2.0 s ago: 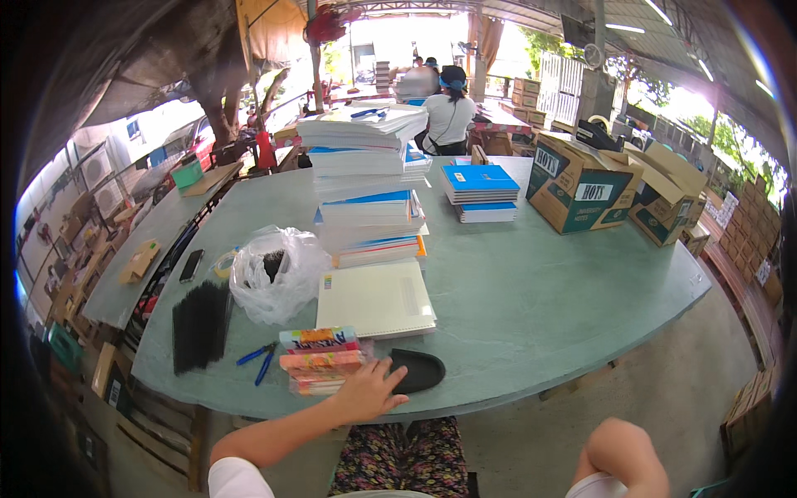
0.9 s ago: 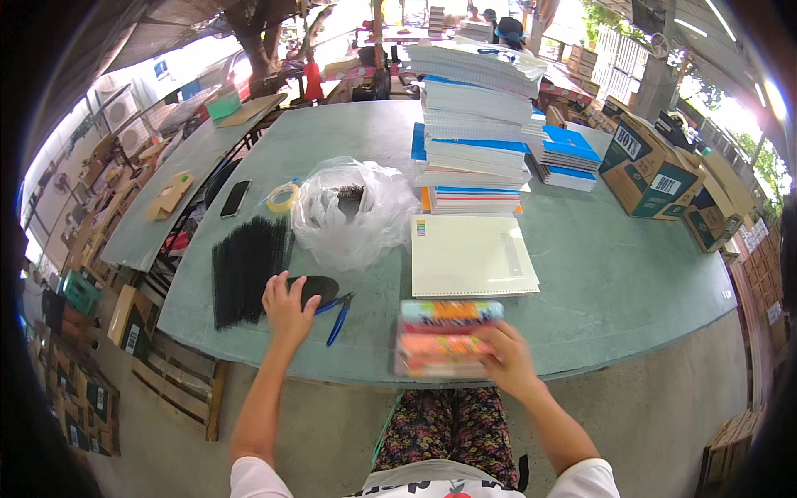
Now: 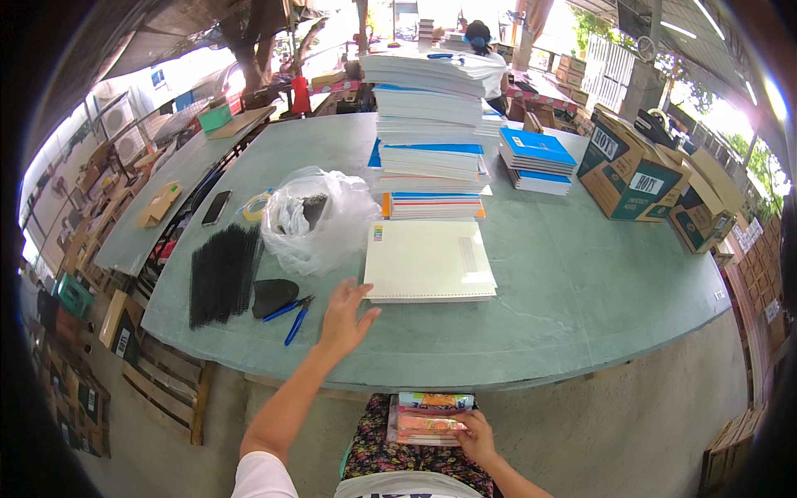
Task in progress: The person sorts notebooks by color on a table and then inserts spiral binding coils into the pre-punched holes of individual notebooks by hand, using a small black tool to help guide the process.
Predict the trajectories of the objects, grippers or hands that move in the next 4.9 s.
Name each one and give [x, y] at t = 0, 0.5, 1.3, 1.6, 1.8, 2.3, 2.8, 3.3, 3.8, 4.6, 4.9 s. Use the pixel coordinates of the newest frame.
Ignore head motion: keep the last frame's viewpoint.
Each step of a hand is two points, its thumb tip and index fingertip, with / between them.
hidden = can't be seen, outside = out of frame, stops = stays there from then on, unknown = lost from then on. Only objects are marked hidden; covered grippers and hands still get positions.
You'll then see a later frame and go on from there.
stack of punched notebooks: [428, 259] [428, 259] [428, 259] [428, 259] [428, 259] [427, 254] [428, 254] [422, 247] [477, 306] [419, 364] [422, 365]
red notebook: hidden hidden hidden hidden hidden hidden hidden [388, 261] [452, 356] [417, 396] [418, 394]
left hand: [374, 313]/[368, 295] [371, 312]/[357, 282] [359, 314]/[361, 305] [369, 315]/[369, 306] [368, 314]/[369, 306] [382, 305]/[373, 299] [379, 300]/[373, 294] [380, 257]/[361, 231] [403, 346]/[390, 322] [372, 402]/[364, 384] [375, 403]/[368, 386]
right hand: [453, 433]/[449, 420] [454, 434]/[454, 418] [398, 305]/[374, 282] [400, 306]/[376, 283] [399, 305]/[375, 284] [396, 304]/[375, 288] [395, 291]/[372, 275] [412, 265]/[385, 232] [571, 373]/[535, 333] [479, 397]/[500, 369] [477, 403]/[490, 376]

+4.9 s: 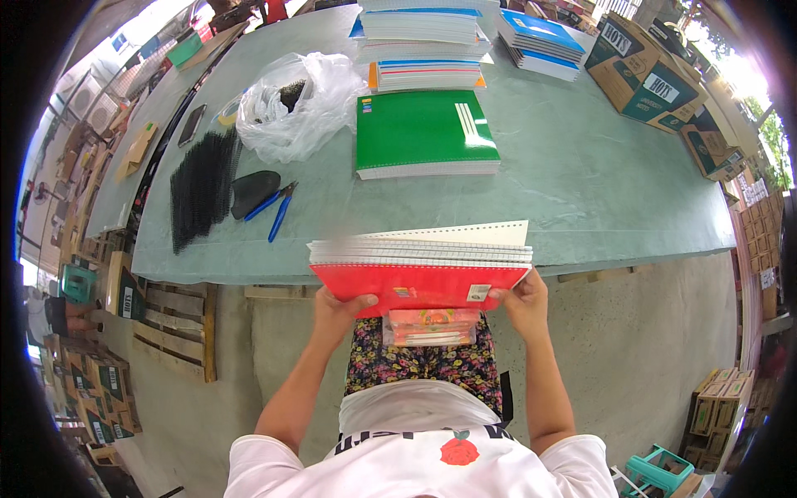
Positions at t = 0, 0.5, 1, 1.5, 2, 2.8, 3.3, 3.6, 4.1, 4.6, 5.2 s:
red notebook: [421, 286] [422, 288] [425, 290] [427, 289] [436, 288] [426, 283] [430, 301] [425, 297] [431, 299] stops
black spiral coil: hidden hidden hidden hidden hidden hidden [192, 184] [117, 231] [295, 349] [321, 282] [311, 327]
left hand: [373, 301]/[365, 281] [357, 329]/[342, 315] [349, 240]/[357, 250] [373, 233]/[372, 248] [356, 238]/[358, 233] [218, 196]/[215, 202] [186, 187]/[180, 198] [113, 235]/[117, 225] [322, 283]/[326, 278] [343, 278]/[340, 271] [366, 301]/[362, 302]
right hand: [488, 295]/[501, 263] [481, 317]/[487, 308] [499, 254]/[502, 241] [509, 254]/[503, 247] [514, 247]/[504, 243] [381, 274]/[378, 246] [387, 307]/[364, 292] [369, 299]/[360, 283] [382, 297]/[377, 272] [394, 313]/[376, 289] [400, 325]/[376, 302]

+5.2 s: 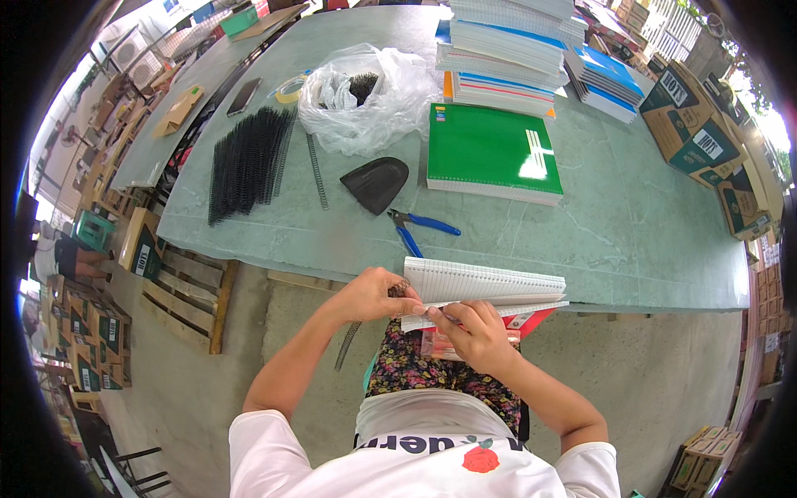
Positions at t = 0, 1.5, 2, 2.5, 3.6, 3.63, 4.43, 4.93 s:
black rubber pad tool: [376, 183] [376, 183] [376, 183] [376, 183] [376, 183] [376, 183] [379, 185] [402, 334]
red notebook: [483, 317] [481, 319] [478, 310] [476, 310] [470, 315] [471, 314] [474, 312] [467, 308]
black spiral coil: [355, 326] [339, 291] [359, 296] [381, 301] hidden hidden [340, 279] [340, 279]
left hand: [418, 309]/[410, 308] [378, 290]/[370, 280] [392, 304]/[386, 282] [380, 307]/[380, 297] [419, 295]/[414, 282] [419, 302]/[415, 291] [383, 189]/[376, 166] [380, 320]/[391, 298]
right hand: [447, 338]/[431, 312] [429, 320]/[429, 309] [407, 298]/[414, 288] [406, 289]/[403, 285] [440, 288]/[436, 281] [444, 289]/[440, 281] [408, 294]/[410, 285] [447, 301]/[453, 292]

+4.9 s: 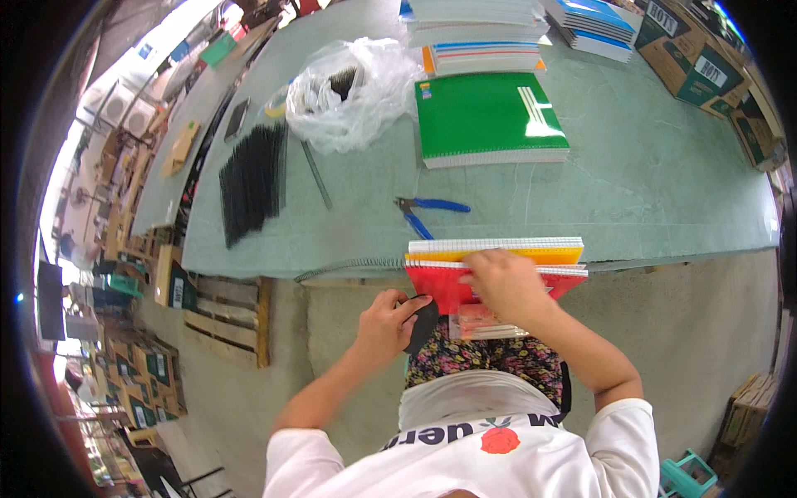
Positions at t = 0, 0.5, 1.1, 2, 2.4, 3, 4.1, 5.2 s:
black rubber pad tool: [421, 321] [434, 325] [425, 284] [468, 297] [481, 257] [507, 291] [525, 261] [515, 201]
red notebook: [491, 284] [484, 286] [487, 282] [495, 266] [529, 274] [485, 279] [492, 293] [474, 286]
black spiral coil: [354, 264] [356, 281] [359, 274] [362, 263] [393, 261] [444, 258] [480, 267] [466, 268]
left hand: [404, 308]/[409, 286] [419, 308]/[428, 293] [412, 285]/[411, 270] [470, 276]/[473, 258] [469, 259]/[469, 239] [499, 289]/[513, 275] [521, 222]/[528, 202] [553, 289]/[551, 277]
right hand: [469, 280]/[473, 270] [495, 279]/[498, 272] [494, 277]/[492, 268] [554, 272]/[554, 255] [560, 274]/[561, 262] [563, 268]/[540, 267] [564, 269]/[531, 272] [538, 288]/[535, 279]

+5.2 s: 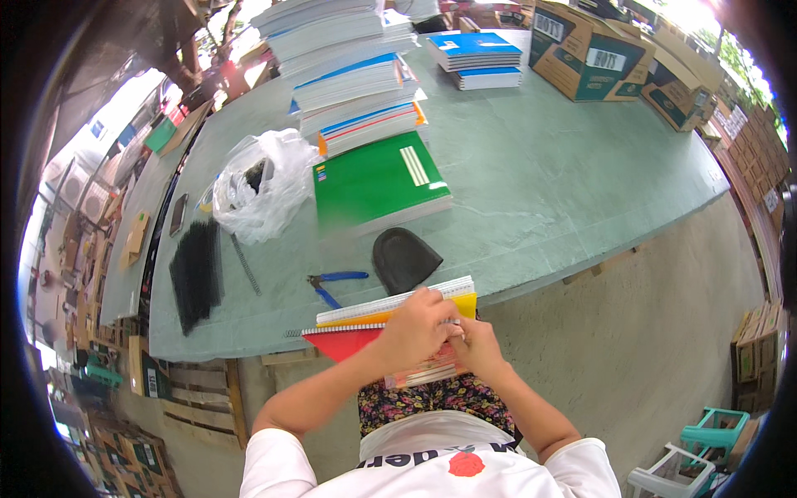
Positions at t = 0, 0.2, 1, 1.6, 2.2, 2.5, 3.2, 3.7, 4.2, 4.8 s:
blue-handled cutting pliers: [331, 285] [357, 275] [259, 316] [308, 363] [300, 358] [303, 377] [206, 215] [288, 282] stops
red notebook: [381, 341] [389, 344] [367, 341] [370, 343] [374, 341] [378, 340] [379, 349] [588, 168] [565, 212] [542, 217]
black spiral coil: [364, 327] [381, 326] [362, 317] [369, 319] [378, 318] [381, 317] [393, 339] [582, 170] [533, 218] [504, 229]
black spiral coil: [245, 264] [245, 264] [245, 264] [245, 264] [245, 264] [245, 264] [245, 264] [245, 264] [197, 275] [234, 336]
left hand: [453, 328]/[449, 317] [365, 278]/[348, 270] [268, 328]/[260, 306] [319, 364]/[327, 355] [321, 364]/[321, 368] [323, 359]/[335, 365] [248, 218]/[244, 222] [306, 263]/[290, 258] [181, 310]/[187, 317] [315, 356]/[301, 325]
right hand: [446, 329]/[443, 322] [459, 322]/[453, 313] [315, 333]/[315, 323] [326, 327]/[310, 320] [329, 330]/[326, 325] [328, 331]/[333, 324] [414, 341]/[398, 330] [577, 193]/[577, 174] [511, 207]/[514, 196] [438, 278]/[441, 261]

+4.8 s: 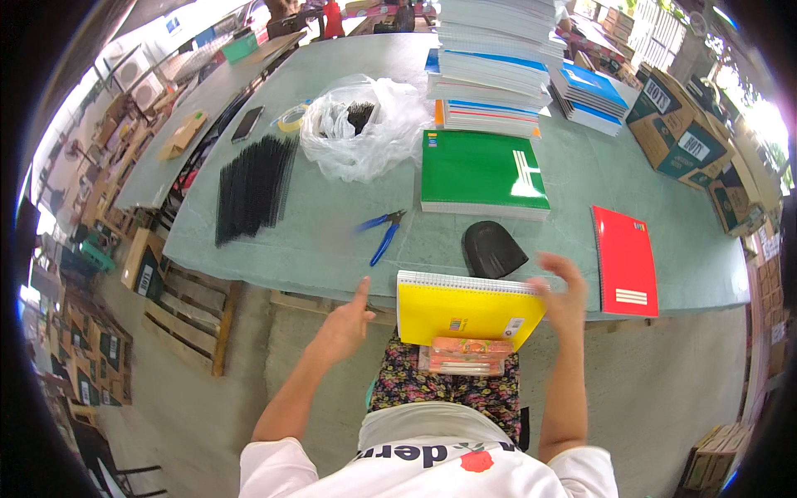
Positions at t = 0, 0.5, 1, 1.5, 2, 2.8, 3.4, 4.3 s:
black spiral coil: [304, 277] [324, 339] [361, 312] [356, 326] [394, 292] [364, 320] [338, 344] [386, 311]
left hand: [368, 313]/[366, 277] [377, 311]/[373, 283] [373, 316]/[370, 305] [416, 320]/[413, 314] [412, 303]/[411, 301] [405, 335]/[394, 308] [395, 305]/[389, 297] [402, 311]/[397, 300]
right hand: [528, 280]/[532, 266] [455, 285]/[456, 264] [439, 334]/[426, 316] [438, 336]/[423, 318] [433, 336]/[421, 317] [414, 308]/[425, 301] [414, 298]/[411, 290] [408, 306]/[421, 300]

